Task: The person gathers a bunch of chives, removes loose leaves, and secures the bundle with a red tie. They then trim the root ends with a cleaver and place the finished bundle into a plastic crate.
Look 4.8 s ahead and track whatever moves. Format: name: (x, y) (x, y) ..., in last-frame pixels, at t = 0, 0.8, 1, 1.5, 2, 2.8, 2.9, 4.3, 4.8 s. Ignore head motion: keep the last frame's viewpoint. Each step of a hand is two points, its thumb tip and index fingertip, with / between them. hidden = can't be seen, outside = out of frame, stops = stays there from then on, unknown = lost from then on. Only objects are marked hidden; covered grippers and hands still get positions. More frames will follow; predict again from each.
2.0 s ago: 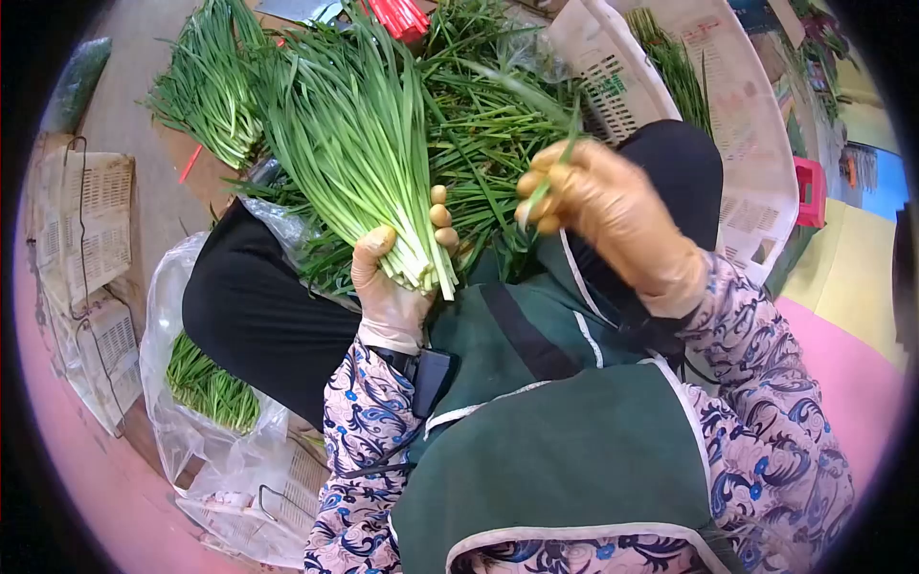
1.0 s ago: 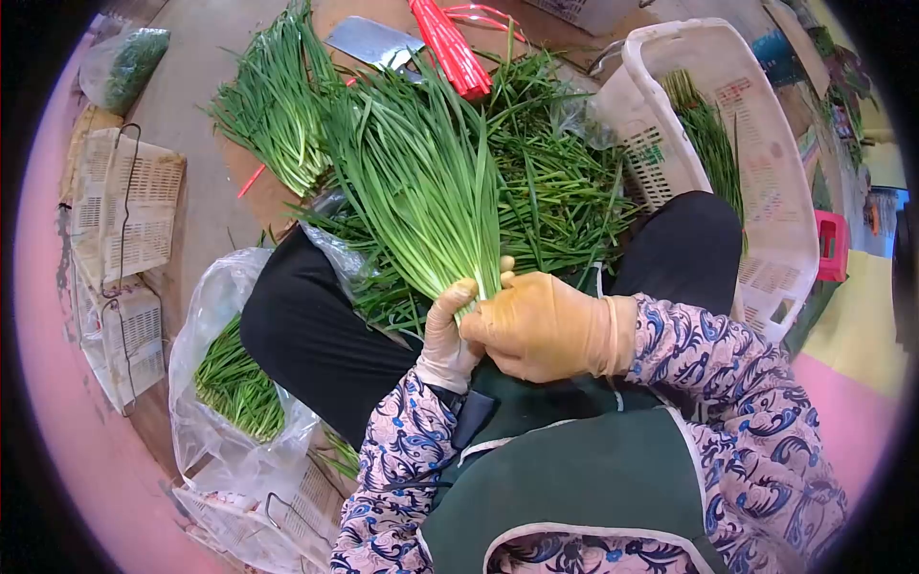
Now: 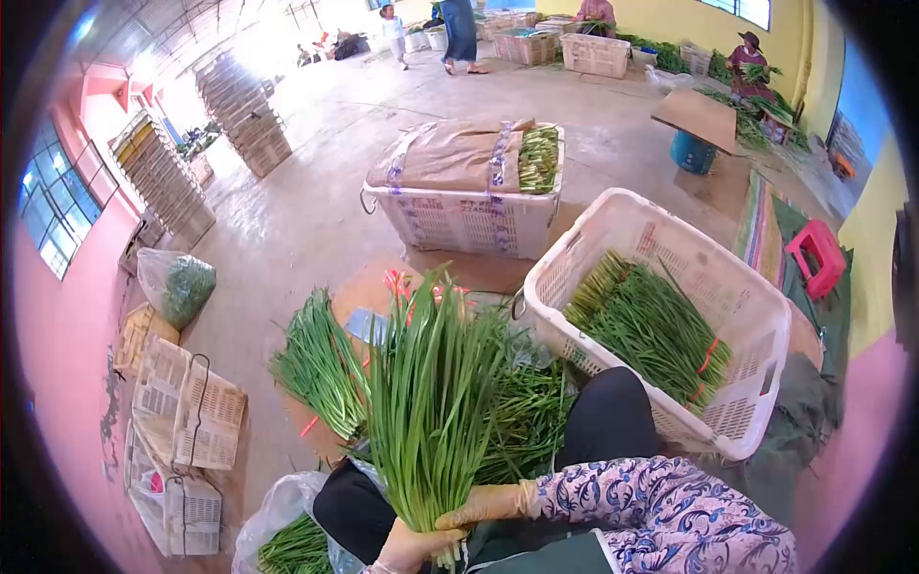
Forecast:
bunch of green chives: (431, 416) (471, 348) (450, 374) (449, 335) (491, 365) (469, 392) (464, 400) (392, 381) (398, 388)
left hand: (459, 528)/(454, 511) (350, 445)/(322, 386) (322, 433)/(309, 373) (352, 423)/(309, 362) (397, 440)/(367, 383) (406, 483)/(374, 441) (400, 484)/(367, 440) (442, 446)/(404, 430) (385, 428)/(417, 420)
right hand: (437, 525)/(425, 522) (455, 504)/(457, 505) (456, 503)/(457, 503) (450, 513)/(442, 509) (401, 503)/(368, 464) (387, 481)/(366, 468) (387, 495)/(367, 479) (423, 425)/(416, 430) (424, 428)/(418, 436)

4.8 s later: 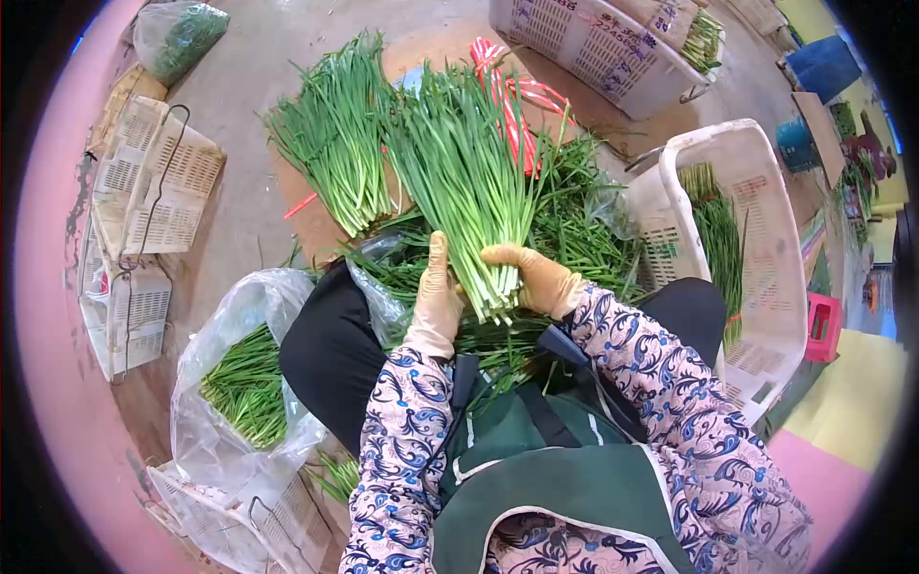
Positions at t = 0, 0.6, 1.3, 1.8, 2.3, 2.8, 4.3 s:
bunch of green chives: (467, 187) (462, 183) (465, 197) (464, 193) (463, 194) (458, 179) (431, 86)
left hand: (433, 236)/(470, 236) (454, 236)/(471, 229) (458, 247)/(477, 234) (452, 236)/(473, 229) (446, 246)/(466, 231) (460, 228)/(482, 223) (460, 132)/(420, 88)
right hand: (486, 253)/(467, 259) (496, 259)/(493, 246) (514, 242)/(504, 241) (498, 231)/(488, 239) (509, 242)/(494, 237) (483, 249)/(477, 234) (453, 158)/(450, 99)

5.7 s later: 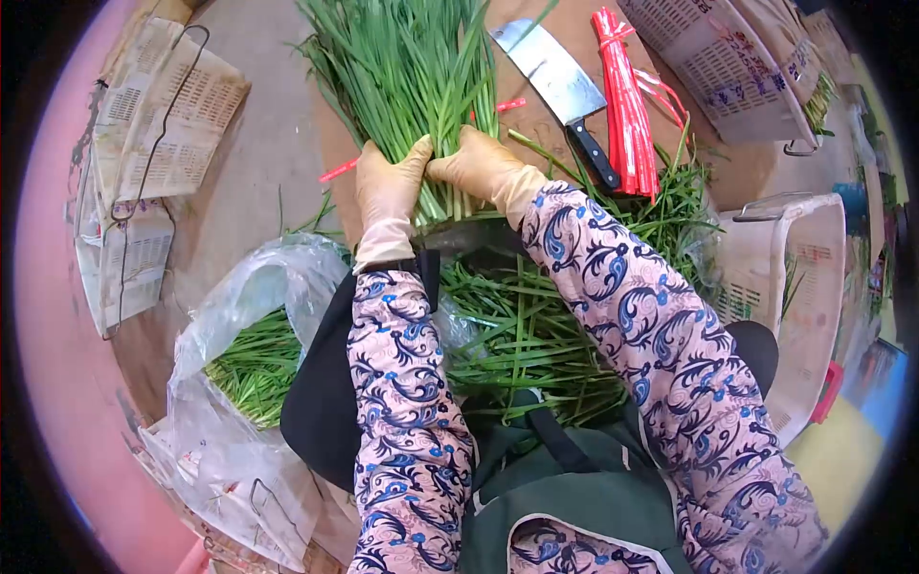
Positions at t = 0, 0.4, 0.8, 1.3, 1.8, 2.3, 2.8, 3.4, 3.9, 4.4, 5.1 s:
bunch of green chives: (416, 86) (414, 75) (415, 86) (416, 76) (420, 85) (416, 78) (414, 84) (415, 93) (408, 81) stops
single red tie strip: (339, 171) (339, 171) (339, 171) (339, 171) (339, 171) (339, 171) (339, 171) (339, 171) (339, 171) (491, 118) (496, 110)
left hand: (426, 141)/(384, 144) (446, 132)/(352, 140) (454, 138)/(344, 144) (468, 142)/(380, 136) (468, 145)/(380, 141) (467, 145)/(377, 142) (466, 145)/(376, 142) (468, 144)/(377, 142) (465, 146)/(371, 141) (468, 146)/(365, 141) (468, 146)/(363, 142)
right hand: (426, 167)/(450, 147) (426, 166)/(462, 142) (469, 152)/(497, 124) (469, 146)/(463, 139) (543, 160)/(549, 141) (548, 184)/(555, 182) (548, 228)/(541, 188) (543, 319)/(531, 310) (542, 194)/(527, 181) (504, 122)/(510, 115) (503, 99)/(509, 92)

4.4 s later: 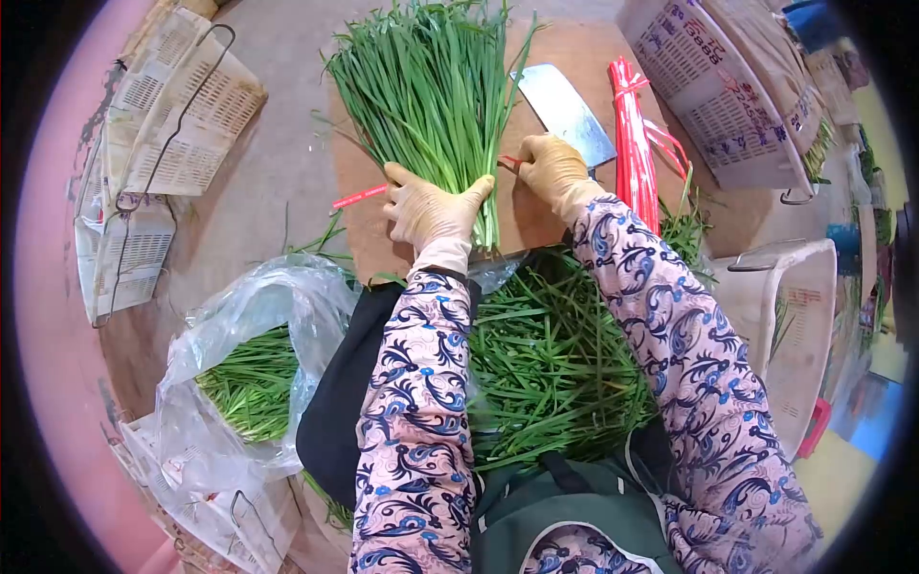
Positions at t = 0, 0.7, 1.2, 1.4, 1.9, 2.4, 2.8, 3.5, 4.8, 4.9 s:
bunch of green chives: (431, 108) (433, 114) (430, 116) (427, 129) (423, 150) (428, 157) (428, 157) (437, 143) (456, 159) (456, 161)
single red tie strip: (508, 161) (516, 154) (365, 193) (362, 194) (355, 194) (356, 196) (365, 185) (534, 145) stops
left hand: (487, 188)/(387, 171) (486, 187)/(384, 172) (474, 185)/(385, 169) (456, 195)/(391, 169) (367, 189)/(351, 204) (344, 199)/(338, 200) (353, 181)/(351, 185) (367, 174)/(379, 167) (428, 158)/(424, 162) (427, 158)/(423, 161)
right hand: (521, 166)/(527, 159) (524, 145)/(529, 138) (444, 158)/(492, 136) (445, 164)/(498, 138) (446, 164)/(497, 137) (485, 145)/(498, 138) (499, 138)/(505, 137) (507, 140)/(494, 144) (497, 215)/(506, 202) (497, 214)/(505, 202)

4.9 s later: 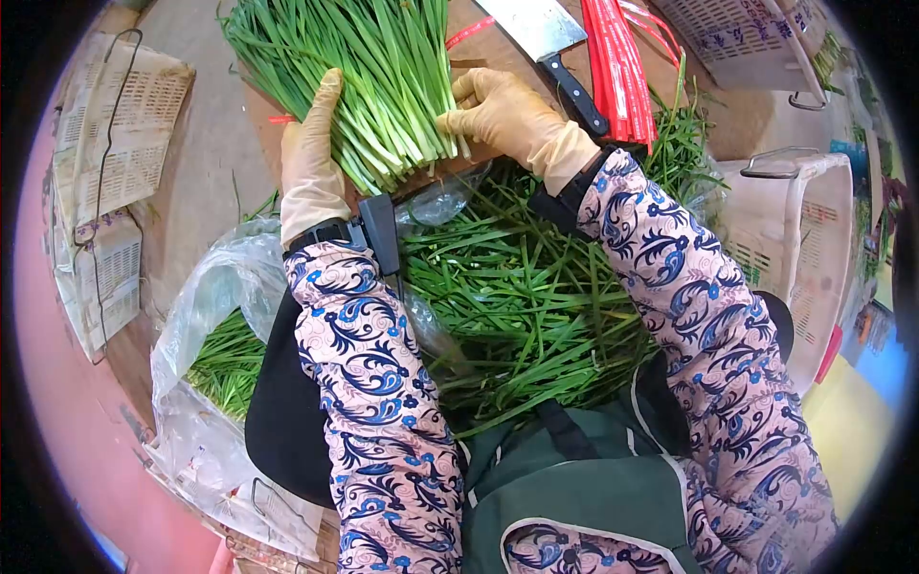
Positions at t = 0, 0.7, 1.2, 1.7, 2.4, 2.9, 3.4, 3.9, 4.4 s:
bunch of green chives: (366, 72) (362, 56) (374, 48) (375, 58) (377, 64) (374, 62) (371, 56) (372, 64) (379, 65)
single red tie strip: (470, 32) (469, 31) (326, 78) stops
left hand: (332, 78)/(337, 84) (406, 66)/(292, 81) (407, 93)/(299, 87) (406, 92)/(301, 87) (405, 91)/(304, 89) (403, 92)/(299, 90) (405, 89)/(299, 87) (417, 79)/(292, 91) (418, 86)/(300, 87)
right hand: (435, 124)/(447, 108) (435, 122)/(450, 107) (441, 120)/(471, 77) (463, 102)/(487, 101) (453, 126)/(460, 128) (583, 345)/(581, 333) (461, 111)/(469, 111) (434, 115)/(448, 116) (463, 176)/(470, 168)

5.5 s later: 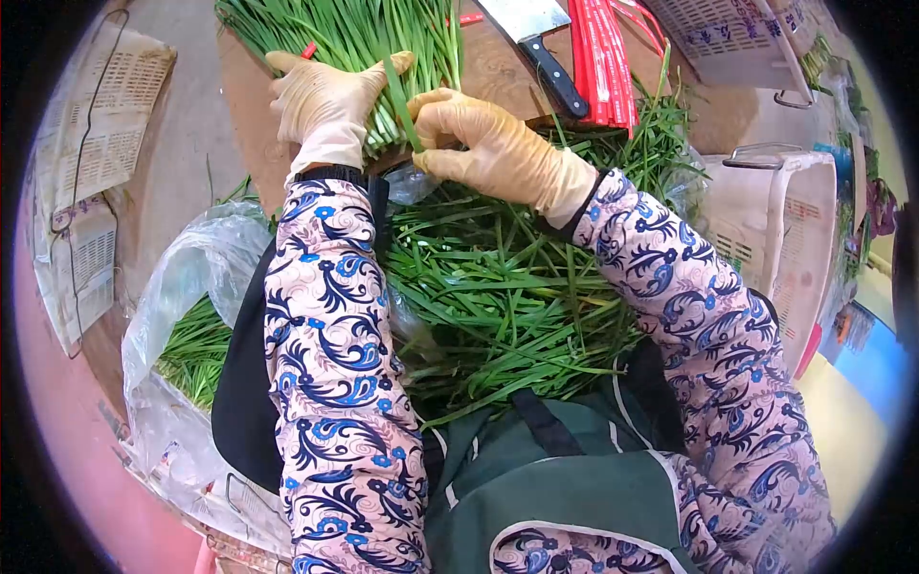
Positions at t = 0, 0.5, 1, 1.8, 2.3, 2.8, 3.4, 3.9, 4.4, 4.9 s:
bunch of green chives: (359, 36) (357, 39) (349, 24) (353, 26) (354, 28) (357, 32) (348, 35) (350, 20) stops
right hand: (421, 166)/(434, 151) (583, 419)/(583, 408) (454, 77)/(468, 78) (435, 97)/(452, 89) (457, 58)/(467, 65) (448, 70)/(457, 70) (417, 74)/(427, 77) (428, 63)/(450, 58) (417, 208)/(446, 210) (431, 93)/(458, 107)

